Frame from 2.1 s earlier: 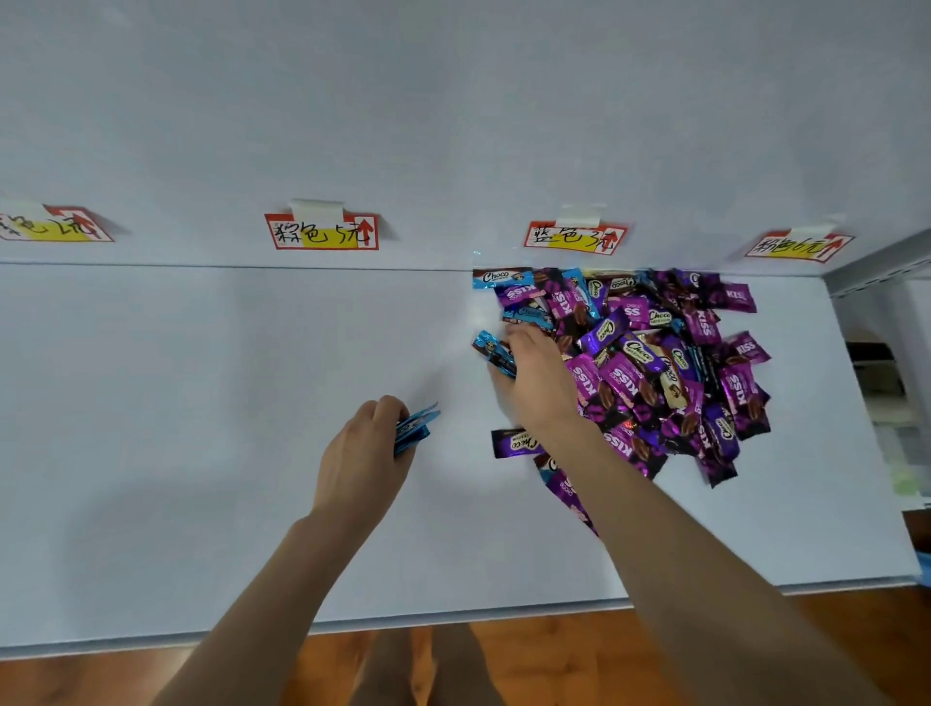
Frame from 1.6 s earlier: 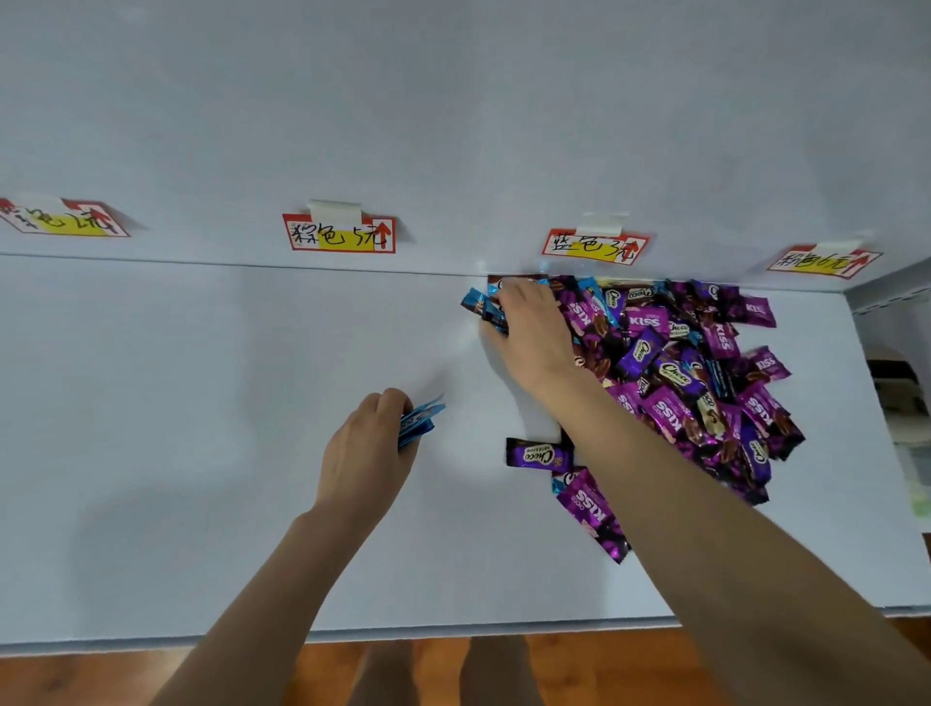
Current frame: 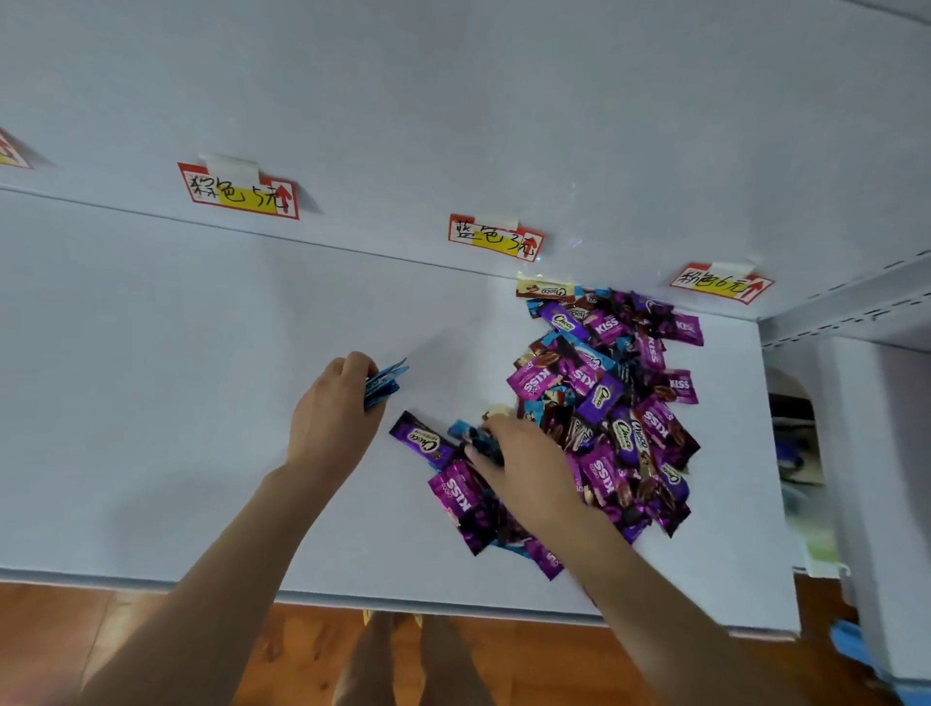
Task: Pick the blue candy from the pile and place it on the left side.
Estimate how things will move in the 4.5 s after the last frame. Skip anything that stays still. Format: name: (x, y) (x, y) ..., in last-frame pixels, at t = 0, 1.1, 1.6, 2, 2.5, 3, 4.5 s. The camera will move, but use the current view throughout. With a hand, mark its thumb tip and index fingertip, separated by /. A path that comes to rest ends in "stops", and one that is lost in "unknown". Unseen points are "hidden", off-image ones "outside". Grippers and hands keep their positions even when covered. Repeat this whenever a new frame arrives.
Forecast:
bunch of blue Choco candies: (384, 383) (428, 357) (400, 357) stops
bunch of blue Choco candies: (474, 438) (447, 299) stops
bunch of blue Choco candies: hidden hidden (527, 422) (532, 416) (509, 432) (567, 354) (565, 347)
bunch of blue Choco candies: hidden hidden (585, 349) (640, 363) (573, 383) (682, 419) (669, 353)
left hand: (378, 387)/(366, 374) (442, 375)/(428, 339) (538, 415)/(514, 402) (526, 417)/(515, 410) (515, 436)/(504, 439) (560, 374)/(557, 372) (565, 360)/(569, 326)
right hand: (465, 442)/(474, 423) (504, 312)/(498, 307) (590, 355)/(602, 338) (629, 374)/(637, 373) (561, 399)/(565, 369) (657, 412)/(651, 430) (659, 345)/(652, 346)

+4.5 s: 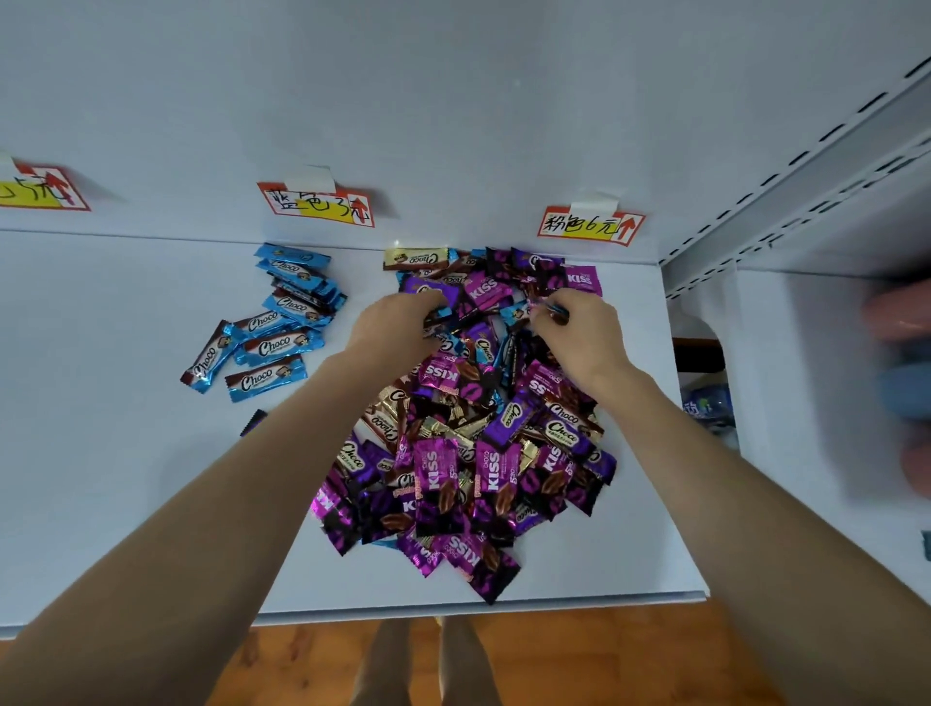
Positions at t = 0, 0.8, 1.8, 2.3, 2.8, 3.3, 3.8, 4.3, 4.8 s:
bunch of blue Choco candies: (439, 317) (449, 341) (424, 347) (443, 348) (469, 345) (488, 342) (271, 384) (263, 333) (251, 310)
bunch of blue Choco candies: (550, 310) (571, 323) (517, 315) (527, 319) (551, 318) (567, 313) (380, 305) (279, 260) (291, 269)
left hand: (438, 332)/(443, 295) (461, 344)/(449, 334) (436, 359)/(434, 371) (460, 364)/(447, 356) (482, 351)/(474, 366) (514, 350)/(502, 367) (306, 384)/(280, 411) (256, 348)/(226, 334) (262, 350)/(235, 305)
right hand: (535, 303)/(534, 305) (558, 303)/(571, 317) (490, 332)/(504, 316) (503, 345)/(522, 341) (530, 329)/(543, 330) (544, 308)/(545, 317) (354, 296)/(361, 307) (261, 278)/(284, 263) (299, 274)/(307, 247)

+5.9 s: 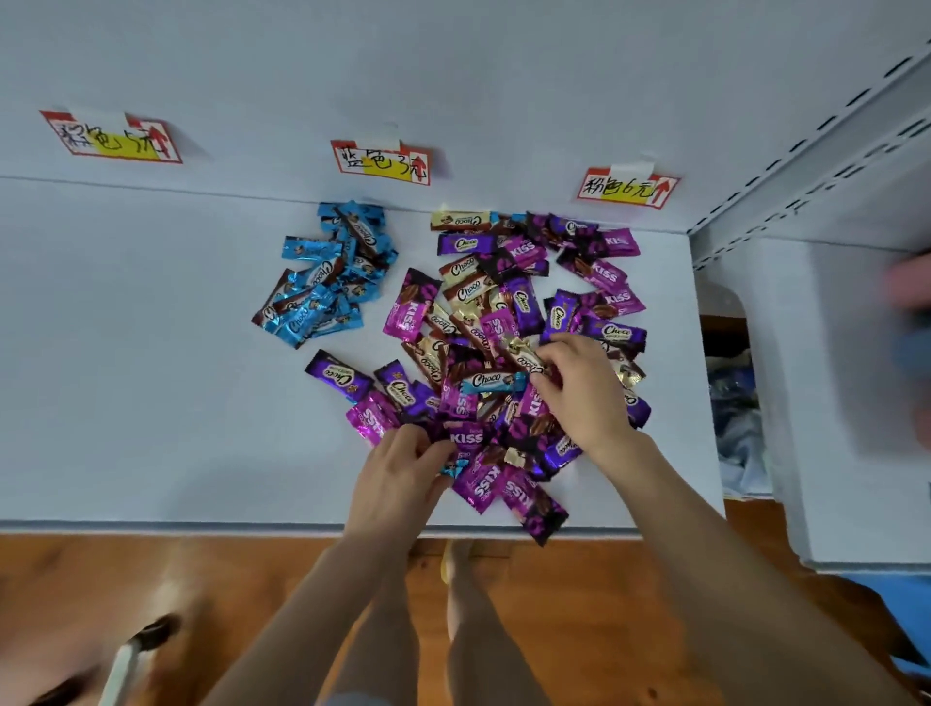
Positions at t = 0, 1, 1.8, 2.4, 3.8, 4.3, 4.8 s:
bunch of blue Choco candies: (452, 467) (432, 413) (466, 403) (509, 396) (429, 283) (456, 264) (480, 248)
bunch of blue Choco candies: (495, 383) (583, 376) (589, 353) (644, 346) (517, 225) (539, 270) (558, 247)
left hand: (441, 507)/(443, 467) (423, 411)/(428, 412) (472, 400)/(475, 380) (516, 387)/(503, 355) (433, 291)/(441, 275) (492, 228)/(482, 219) (490, 239)/(484, 245)
right hand: (534, 370)/(537, 343) (577, 387)/(579, 385) (596, 351)/(595, 332) (638, 345)/(642, 354) (526, 243)/(517, 216) (553, 283)/(542, 255) (538, 247)/(549, 240)

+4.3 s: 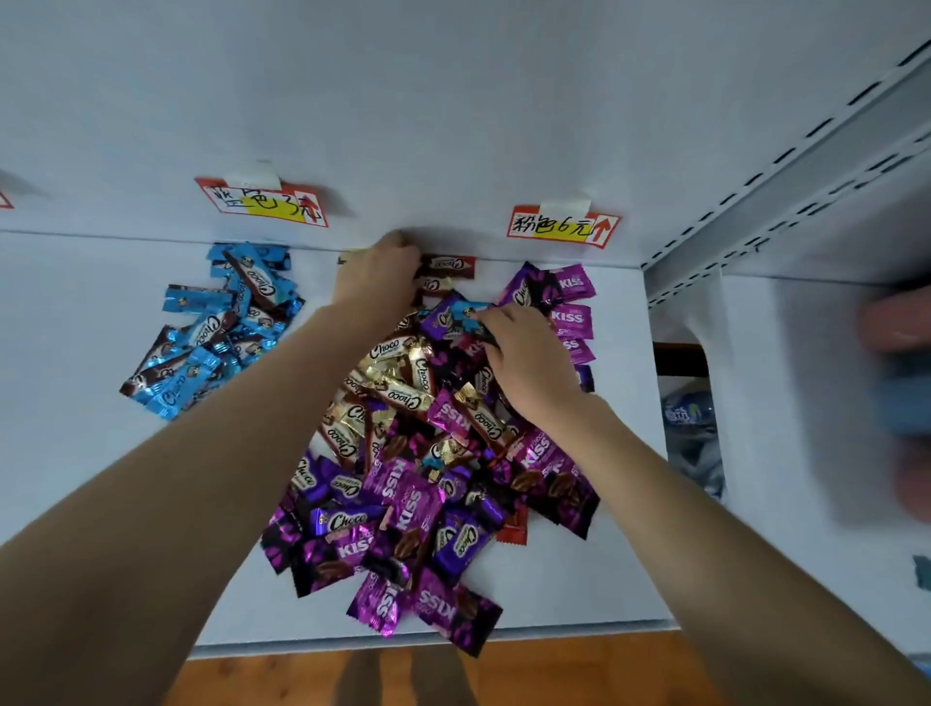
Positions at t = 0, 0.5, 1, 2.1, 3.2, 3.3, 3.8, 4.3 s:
bunch of blue Choco candies: (365, 318) (398, 295) (353, 326) (424, 305) (288, 412) (280, 413) (158, 385) (197, 357)
bunch of blue Choco candies: (471, 316) (490, 290) (468, 312) (448, 453) (503, 401) (501, 393) (241, 286) (207, 273)
left hand: (417, 269)/(407, 256) (407, 286)/(405, 290) (389, 309)/(375, 329) (444, 302)/(431, 294) (316, 393)/(310, 400) (313, 401)/(300, 406) (160, 400)/(132, 360) (184, 368)/(169, 334)
right hand: (484, 332)/(473, 299) (465, 293)/(480, 282) (452, 309)/(461, 309) (434, 451)/(428, 435) (472, 398)/(473, 412) (470, 389)/(468, 405) (194, 296)/(227, 276) (178, 296)/(205, 249)

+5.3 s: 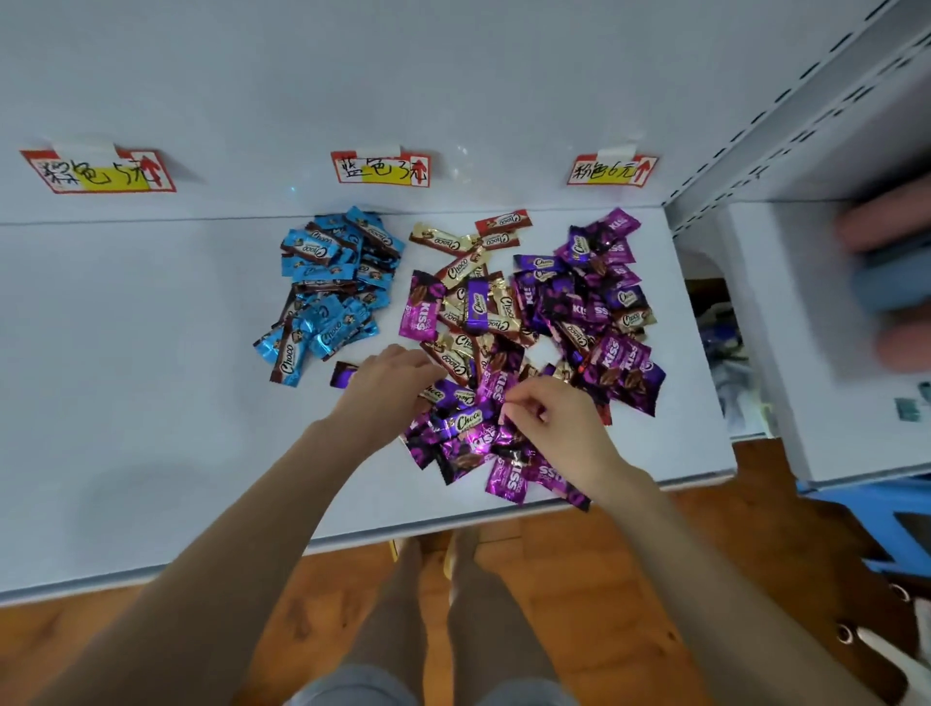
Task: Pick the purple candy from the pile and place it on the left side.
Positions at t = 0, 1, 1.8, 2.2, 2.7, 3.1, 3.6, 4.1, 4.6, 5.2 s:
bunch of purple Choco candies: (346, 376) (371, 385) (449, 295) (480, 288) (505, 264) (544, 250) (552, 257) (557, 242) (419, 367) outside
bunch of purple Choco candies: (463, 422) (453, 383) (562, 379) (635, 351) (597, 226) (632, 225) (676, 262) (633, 299) (555, 301) outside
left hand: (432, 395)/(451, 361) (367, 389)/(365, 359) (460, 308)/(445, 313) (481, 309)/(457, 307) (515, 272)/(500, 274) (548, 269)/(529, 248) (543, 274)/(522, 271) (555, 249)/(529, 257) (430, 364)/(415, 387) outside
right hand: (505, 402)/(499, 398) (448, 395)/(468, 379) (552, 373)/(548, 385) (637, 344)/(628, 342) (569, 234)/(607, 246) (609, 237)/(623, 247) (646, 283)/(661, 274) (617, 309)/(613, 289) (538, 305)/(544, 292) outside

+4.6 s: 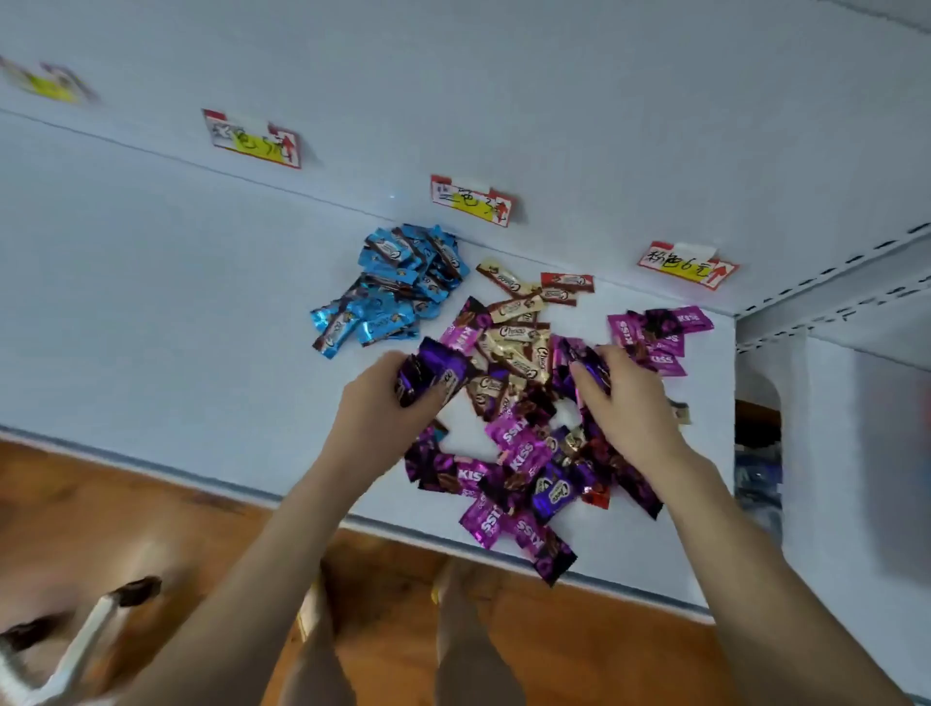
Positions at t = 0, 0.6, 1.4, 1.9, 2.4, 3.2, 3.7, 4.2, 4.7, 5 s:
bunch of purple Choco candies: (432, 373) outside outside (115, 258) (48, 243) (28, 241) (28, 241) (28, 241) (28, 241) hidden
bunch of purple Choco candies: (586, 365) outside outside (68, 183) (70, 195) (70, 195) (70, 195) (70, 195) (70, 195) hidden
purple Choco candy: hidden hidden hidden hidden hidden (553, 493) (553, 493) (553, 493) (556, 480) (649, 494)
left hand: (447, 378)/(425, 391) outside outside (22, 234)/(18, 229) outside (40, 482)/(70, 458) (375, 541)/(393, 517) (502, 460)/(504, 440) (483, 485)/(482, 477) (539, 486)/(526, 491)
right hand: (569, 363)/(581, 354) outside outside/(6, 179) (57, 193)/(70, 188) (5, 183)/(39, 177) (159, 675)/(223, 635) outside/(533, 680) (610, 514)/(611, 506) (542, 478)/(575, 482) (633, 488)/(640, 493)

